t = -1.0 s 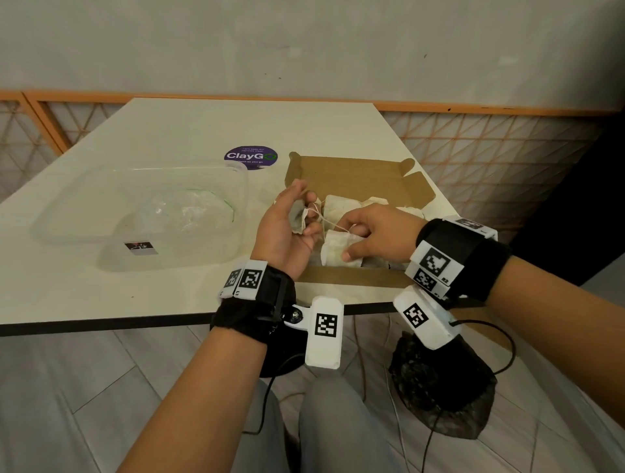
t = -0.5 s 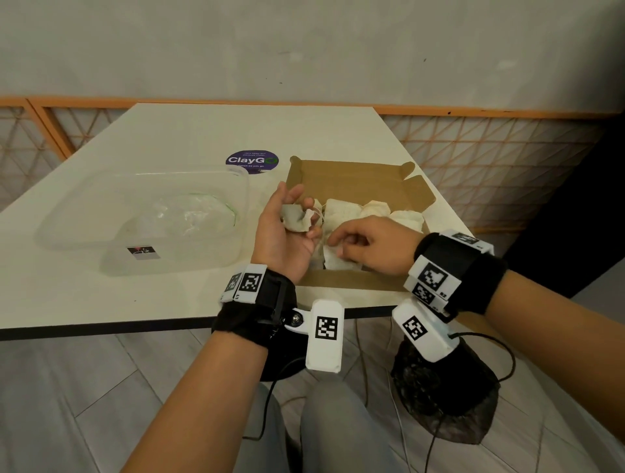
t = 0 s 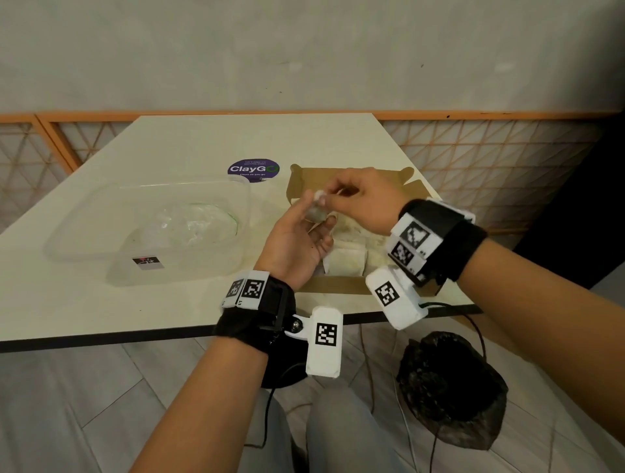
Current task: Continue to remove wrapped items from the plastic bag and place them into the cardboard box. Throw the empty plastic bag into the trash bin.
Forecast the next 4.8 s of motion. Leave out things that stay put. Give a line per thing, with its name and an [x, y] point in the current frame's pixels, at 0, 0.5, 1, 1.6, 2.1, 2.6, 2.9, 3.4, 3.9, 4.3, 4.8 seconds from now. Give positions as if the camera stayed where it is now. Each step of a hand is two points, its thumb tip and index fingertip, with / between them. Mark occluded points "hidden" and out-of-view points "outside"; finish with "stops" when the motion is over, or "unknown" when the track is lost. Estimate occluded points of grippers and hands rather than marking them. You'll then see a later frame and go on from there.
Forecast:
white tea bag: [316, 208] [368, 179] [412, 266] stops
open cardboard box: [357, 239] [357, 239] [357, 239] [357, 239] [357, 239] [362, 239] [366, 239] [369, 240] [364, 240] [351, 226] [333, 220]
left hand: [311, 192]/[326, 195] [311, 195]/[319, 195] [314, 197]/[319, 197] [328, 152]/[341, 150] [293, 133]/[303, 131] [284, 192]/[317, 223] [306, 190]/[337, 230] [329, 206]/[334, 229] [294, 207]/[280, 194] [256, 242]/[255, 222] [265, 239]/[263, 227]
right hand: [318, 199]/[321, 200] [373, 180]/[377, 172] [410, 265]/[405, 256] [383, 227]/[377, 204] [389, 220]/[381, 216] [426, 245]/[415, 230] [428, 245]/[411, 228] [425, 244]/[409, 227] [424, 244]/[412, 237] [407, 239]/[391, 222] [386, 228]/[381, 214]

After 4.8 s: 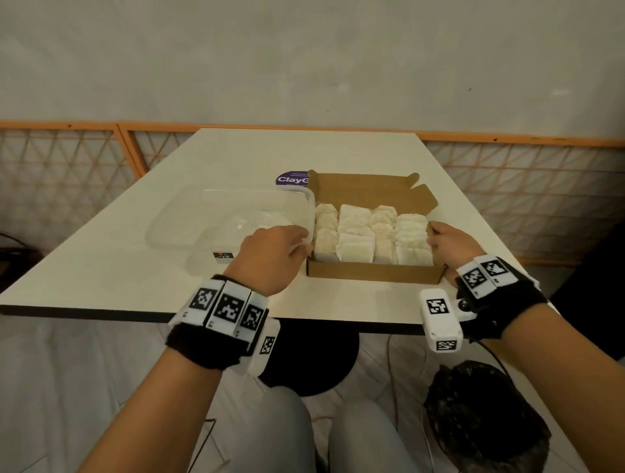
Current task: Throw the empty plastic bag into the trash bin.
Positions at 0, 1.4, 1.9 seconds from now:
open cardboard box: [373, 232] [367, 247] [367, 247]
clear plastic zip bag: [259, 224] [305, 187] [335, 212]
clear plastic tub: [232, 226] [212, 227] [212, 227]
left hand: [311, 243]/[308, 233] [291, 202]/[285, 179] [315, 195]/[314, 199]
right hand: [425, 245]/[420, 231] [299, 207]/[337, 161] [365, 206]/[369, 183]

